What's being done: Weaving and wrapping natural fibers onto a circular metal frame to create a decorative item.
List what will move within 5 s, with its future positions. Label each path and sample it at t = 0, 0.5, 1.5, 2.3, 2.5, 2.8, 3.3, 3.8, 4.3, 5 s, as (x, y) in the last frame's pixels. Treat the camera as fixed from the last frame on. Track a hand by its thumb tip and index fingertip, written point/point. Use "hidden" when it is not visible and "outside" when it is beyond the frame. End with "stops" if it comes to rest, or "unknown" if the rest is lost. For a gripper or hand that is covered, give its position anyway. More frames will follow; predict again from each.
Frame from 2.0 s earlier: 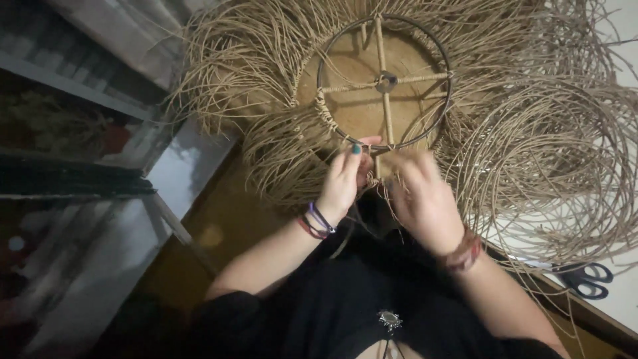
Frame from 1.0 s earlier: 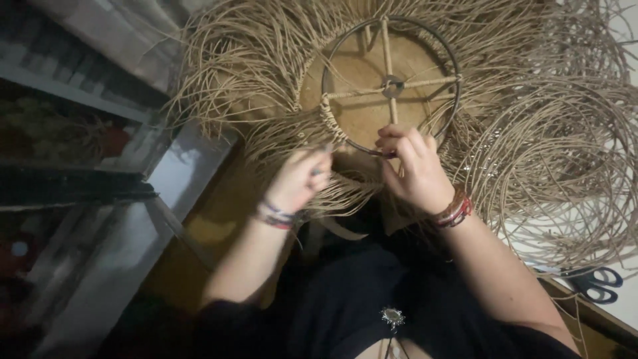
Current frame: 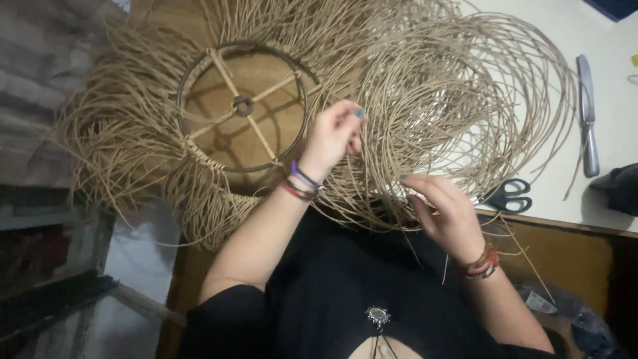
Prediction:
single tan fiber strand: (363, 145) (339, 156) (361, 228) (266, 200) (288, 184) (300, 185) (294, 196) (300, 212) (298, 207) (283, 237)
left hand: (355, 114)/(363, 109) (226, 93)/(240, 105) (310, 242)/(330, 237) (139, 104)/(162, 105) (259, 153)/(276, 144) (279, 164)/(297, 156) (222, 139)/(230, 145) (246, 199)/(220, 161) (241, 221)/(246, 222) (185, 235)/(181, 209)
right hand: (411, 198)/(403, 185) (438, 188)/(436, 176) (379, 143)/(353, 149) (347, 207)/(334, 200) (330, 194)/(308, 180) (309, 205)/(296, 200) (333, 202)/(321, 205) (344, 209)/(341, 205) (342, 198)/(346, 212) (316, 201)/(300, 209)

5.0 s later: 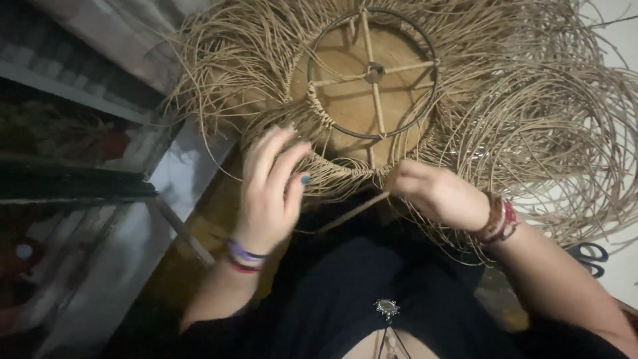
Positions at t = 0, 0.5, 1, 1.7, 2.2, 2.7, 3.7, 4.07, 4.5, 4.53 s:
single tan fiber strand: (359, 209) (359, 144) (377, 163) (370, 147) (355, 178) (369, 153) (362, 162) (357, 181) (360, 151) (360, 151)
left hand: (303, 169)/(308, 144) (361, 157)/(360, 136) (369, 185)/(373, 187) (280, 95)/(302, 48) (282, 199)/(289, 161) (332, 90)/(334, 124) (334, 226)/(345, 239) (355, 137)/(371, 129) (353, 151)/(370, 156) (354, 150)/(369, 153)
right hand: (404, 188)/(385, 189) (365, 137)/(367, 140) (386, 186)/(377, 170) (378, 164)/(373, 169) (377, 160)/(369, 163) (378, 172)/(377, 157) (364, 174)/(354, 179) (359, 198)/(365, 196) (356, 137)/(357, 117) (357, 137)/(360, 118)

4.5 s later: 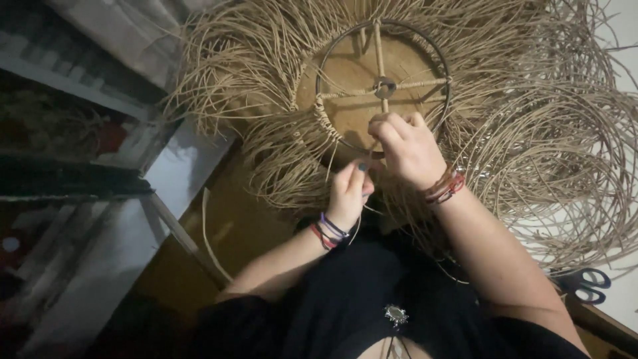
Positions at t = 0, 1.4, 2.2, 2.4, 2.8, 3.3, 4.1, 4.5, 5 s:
single tan fiber strand: hidden hidden (506, 206) (493, 222) (496, 215) (471, 208) (509, 235) (510, 206) (463, 203)
left hand: (361, 162)/(376, 166) (375, 214)/(384, 206) (506, 199)/(491, 206) (502, 213)/(488, 222) (475, 161)/(489, 170) (427, 152)/(445, 137) (451, 192)/(471, 194) (516, 148)/(531, 165) (473, 113)/(507, 112)
right hand: (366, 151)/(370, 131) (493, 204)/(483, 189) (513, 243)/(503, 230) (478, 245)/(494, 239) (509, 243)/(513, 221) (549, 213)/(531, 214) (543, 187)/(534, 212) (499, 226)/(491, 250) (499, 221)/(489, 234)

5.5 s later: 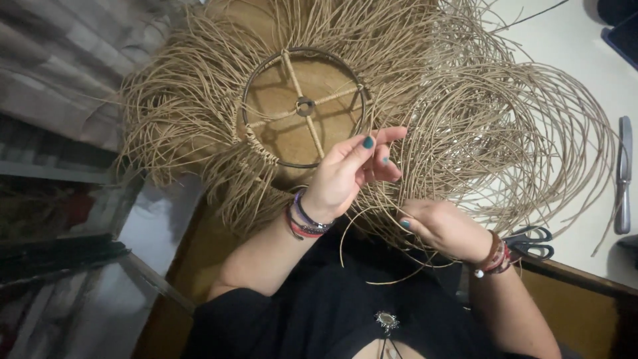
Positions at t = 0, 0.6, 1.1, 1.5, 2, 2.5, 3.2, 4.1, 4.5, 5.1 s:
single tan fiber strand: (381, 187) (356, 186) (326, 228) (318, 202) (295, 222) (304, 200) (324, 182) (310, 184) (305, 203) (311, 180)
left hand: (371, 137)/(398, 130) (270, 120)/(289, 121) (337, 241)/(310, 181) (282, 217)/(287, 214) (248, 247)/(251, 249) (256, 241)/(269, 226) (311, 205)/(309, 211) (267, 166)/(263, 131) (232, 225)/(239, 206) (261, 139)/(270, 166)
right hand: (404, 222)/(403, 226) (426, 216)/(419, 213) (337, 225)/(339, 224) (360, 194)/(357, 195) (343, 203)/(337, 204) (314, 166)/(322, 172) (329, 195)/(322, 178) (328, 190)/(321, 194) (326, 188)/(321, 192) (323, 187)/(322, 182)

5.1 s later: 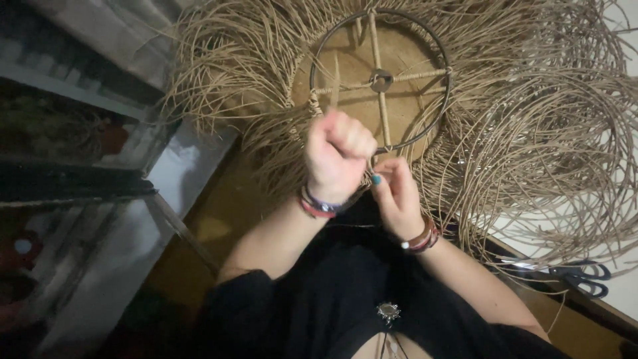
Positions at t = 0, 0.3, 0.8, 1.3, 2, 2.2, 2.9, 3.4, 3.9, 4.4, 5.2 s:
coiled bundle of loose fibers: (551, 168) (551, 168) (551, 168) (551, 168) (551, 168) (551, 168) (551, 168) (551, 168) (551, 168) (541, 185) outside
single tan fiber strand: (370, 166) (370, 165) (360, 181) (359, 179) (337, 149) (315, 149) hidden hidden hidden hidden hidden
left hand: (331, 111)/(331, 142) (312, 72)/(317, 106) (340, 222)/(333, 246) (360, 147)/(377, 136) (320, 156)/(326, 148) (275, 166)/(283, 156) (408, 197)/(415, 193) (461, 204)/(466, 204) (418, 240)/(390, 239) (491, 267)/(494, 259) outside
right hand: (378, 175)/(376, 169) (380, 185)/(379, 180) (364, 187)/(346, 189) (383, 176)/(377, 152) (351, 147)/(366, 149) (346, 142)/(353, 146) (422, 195)/(416, 183) (534, 248)/(532, 240) (552, 279)/(551, 267) (545, 276)/(548, 261) outside

